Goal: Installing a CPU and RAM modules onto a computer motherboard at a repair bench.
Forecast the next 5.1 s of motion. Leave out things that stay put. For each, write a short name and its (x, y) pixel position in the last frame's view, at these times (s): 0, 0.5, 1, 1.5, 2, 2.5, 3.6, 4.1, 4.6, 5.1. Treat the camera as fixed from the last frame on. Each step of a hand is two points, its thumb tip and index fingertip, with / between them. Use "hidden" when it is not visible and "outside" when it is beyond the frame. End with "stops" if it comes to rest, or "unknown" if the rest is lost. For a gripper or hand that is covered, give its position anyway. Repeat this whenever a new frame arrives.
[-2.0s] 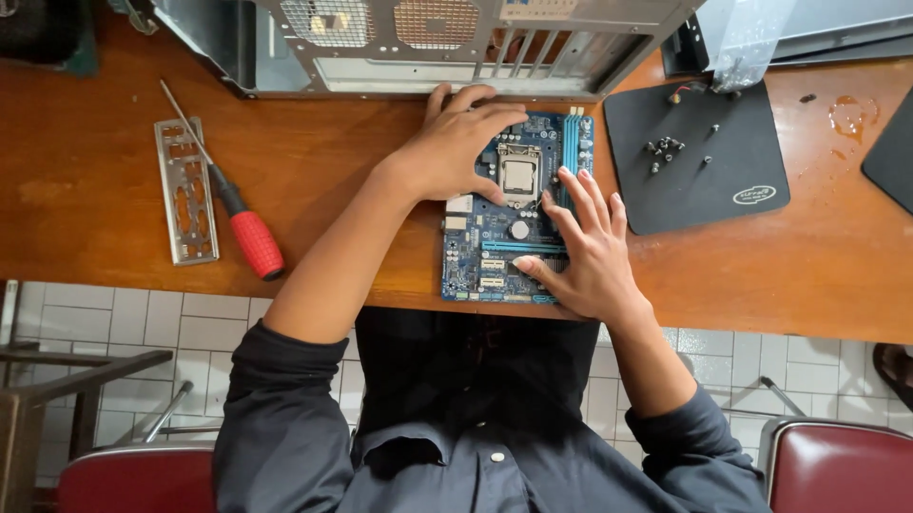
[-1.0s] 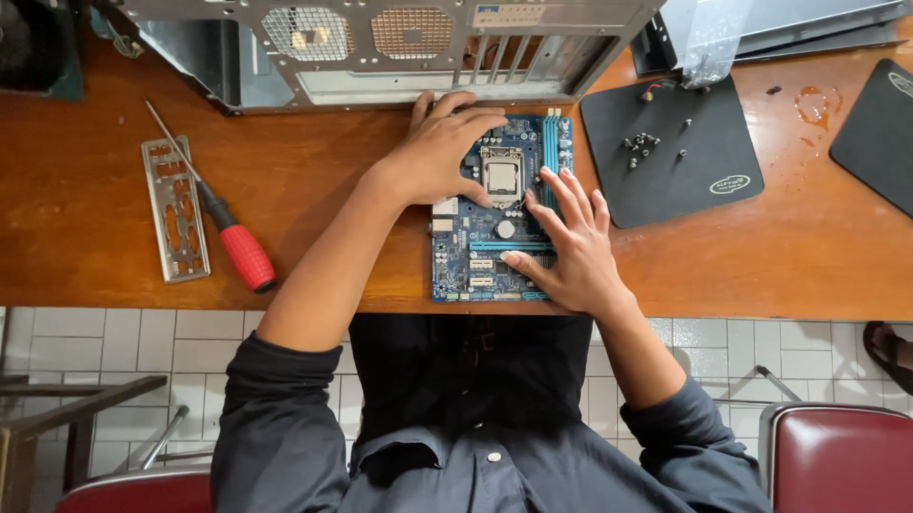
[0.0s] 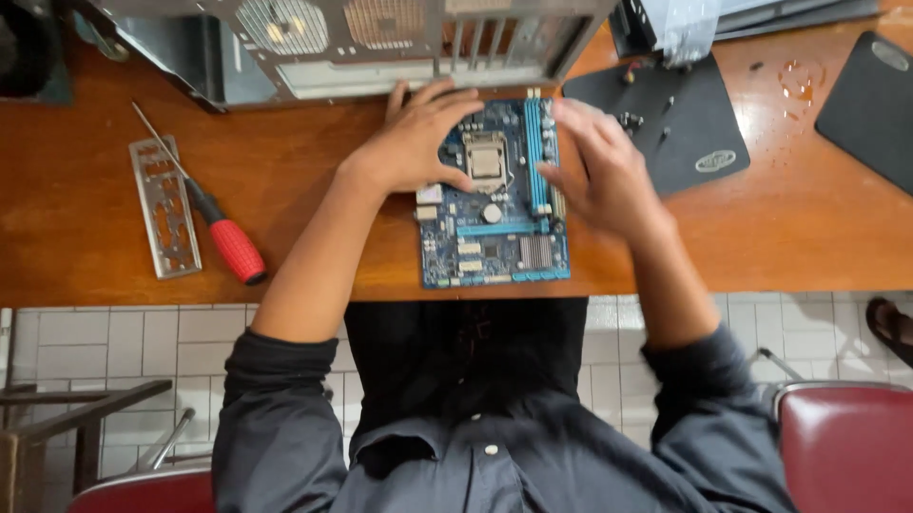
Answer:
blue motherboard: (491, 194) (488, 196) (476, 209) (471, 213) (459, 172) stops
left hand: (474, 193)/(484, 102) (472, 194)/(482, 104) (439, 239)/(426, 161) (420, 304)/(404, 255) (414, 246)/(393, 208) (457, 267)/(430, 217) (451, 260)/(441, 222) (453, 261)/(429, 210) (460, 271)/(440, 212) (458, 270)/(440, 211)
right hand: (541, 168)/(553, 110) (534, 235)/(522, 102) (563, 230)/(571, 153) (551, 303)/(557, 214) (540, 241)/(564, 183) (543, 258)/(564, 212) (541, 256)/(571, 207) stops

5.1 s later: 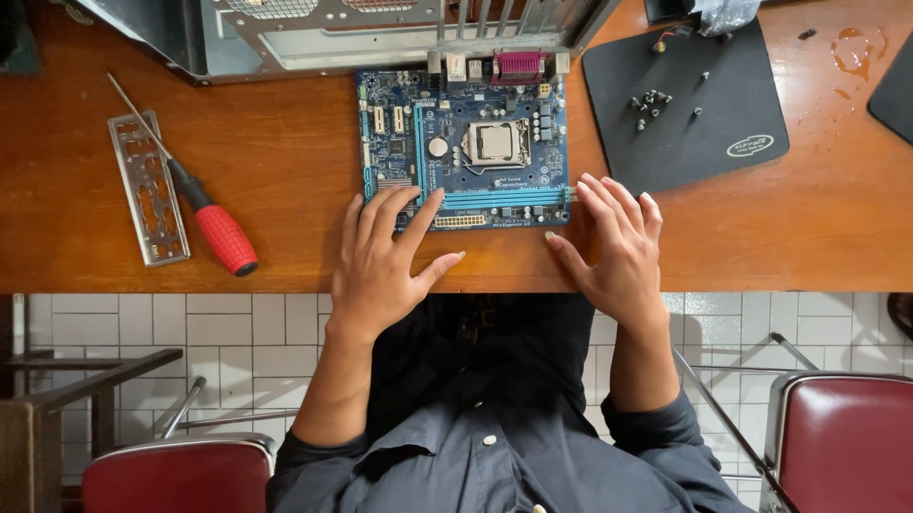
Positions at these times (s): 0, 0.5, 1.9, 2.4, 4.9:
graphics card with round black fan: (16, 34) (16, 34) outside outside outside
left hand: (459, 255)/(440, 191) (457, 251)/(432, 191) (39, 12)/outside (22, 90)/outside unknown
right hand: (549, 240)/(579, 185) (545, 241)/(577, 186) (551, 233)/(582, 183) (552, 225)/(580, 175) (556, 216)/(583, 167)

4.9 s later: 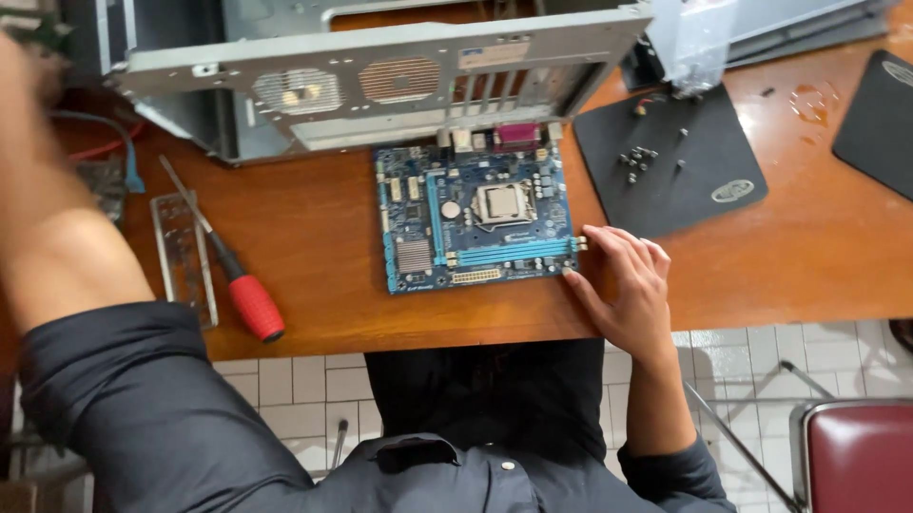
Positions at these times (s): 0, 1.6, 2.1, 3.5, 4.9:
green RAM stick: hidden hidden (503, 120) (504, 158) (504, 159)
right hand: (568, 275)/(588, 230) (579, 271)/(599, 230) (572, 120)/(573, 116) (565, 140)/(567, 177) (555, 146)/(558, 164)

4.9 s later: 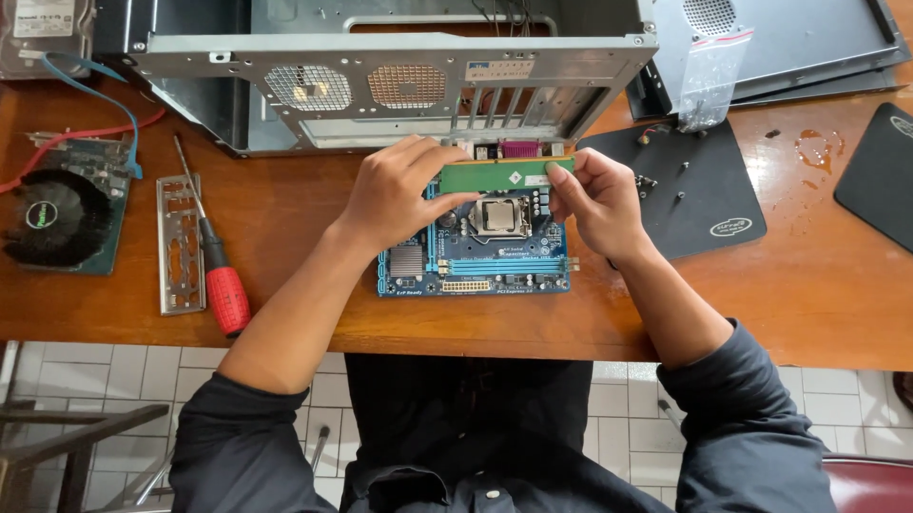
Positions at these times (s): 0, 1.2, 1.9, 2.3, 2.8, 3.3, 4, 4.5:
green RAM stick: (502, 177) hidden (523, 154) (508, 157) (508, 149) (520, 156) (500, 157) (498, 151)
left hand: (478, 190)/(471, 157) (455, 155)/(461, 154) (448, 142)/(465, 143) (453, 148)/(461, 147) (451, 149)/(453, 141) (448, 144)/(456, 145) (443, 144)/(451, 139) (438, 137)/(446, 130)
right hand: (554, 169)/(556, 187) (552, 179)/(559, 151) (562, 165)/(562, 182) (561, 164)/(561, 186) (559, 166)/(557, 178) (554, 173)/(562, 185) (544, 183)/(558, 194) (544, 185)/(553, 191)

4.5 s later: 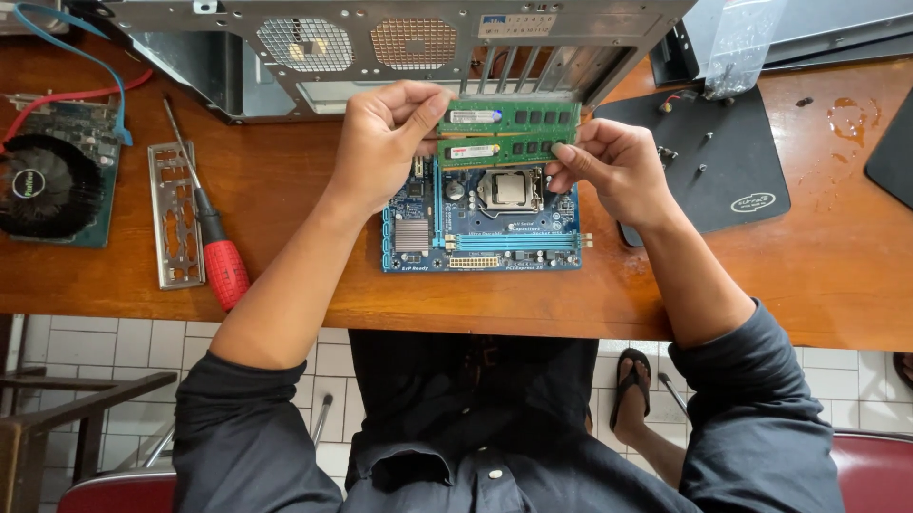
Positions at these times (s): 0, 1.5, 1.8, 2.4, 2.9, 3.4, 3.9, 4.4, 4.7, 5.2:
green RAM stick: (504, 151) (515, 150) (572, 175) (576, 166) (574, 167) (587, 163) (634, 167) (623, 166) (616, 137) (616, 137)
green RAM stick: (511, 117) (510, 109) (508, 109) (475, 119) (485, 143) (445, 144) (450, 152) (463, 156) (476, 159) (518, 154)
left hand: (446, 100)/(455, 94) (441, 96)/(450, 91) (441, 94)/(449, 91) (401, 64)/(414, 68) (452, 112)/(441, 79) (439, 105)/(431, 99) (448, 102)/(446, 109) (454, 106)/(445, 110) (458, 109)/(449, 117) (471, 127)/(474, 134)
right hand: (558, 155)/(567, 161) (574, 138)/(582, 153) (610, 115)/(606, 140) (624, 105)/(616, 131) (624, 108)/(614, 131) (637, 99)/(625, 130) (622, 100)/(642, 132) (615, 103)/(636, 116) (553, 191)/(572, 149) (550, 166)/(551, 162)

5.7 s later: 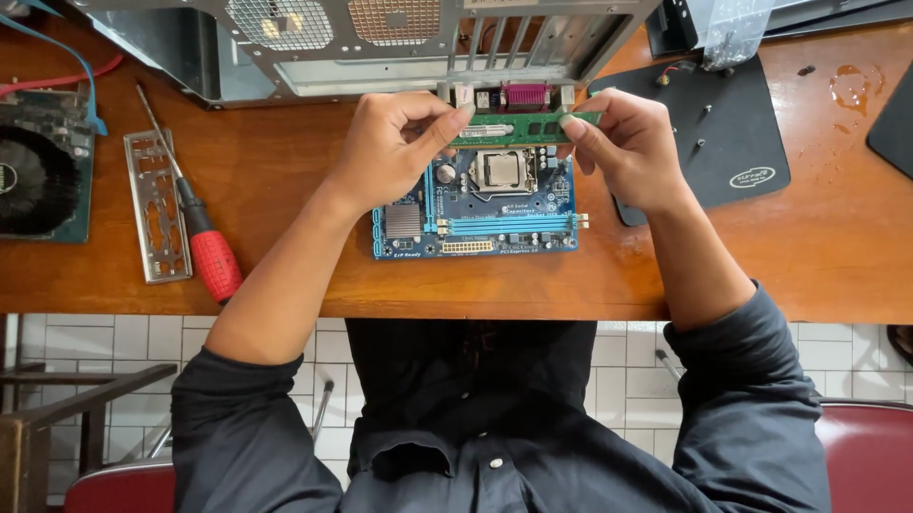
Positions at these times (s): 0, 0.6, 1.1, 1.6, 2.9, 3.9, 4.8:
green RAM stick: (516, 130) (511, 207) (508, 148) (514, 90) (490, 125) (473, 151) (464, 156)
left hand: (467, 119)/(463, 140) (463, 197)/(463, 205) (493, 189)/(502, 126) (529, 187)/(515, 194) (478, 120)/(474, 156) (433, 92)/(431, 130) (407, 74)/(416, 111)
right hand: (568, 125)/(571, 133) (555, 210)/(556, 209) (556, 168)/(561, 172) (529, 160)/(533, 179) (503, 198)/(527, 228) (499, 224)/(530, 238) (498, 226)/(529, 240)

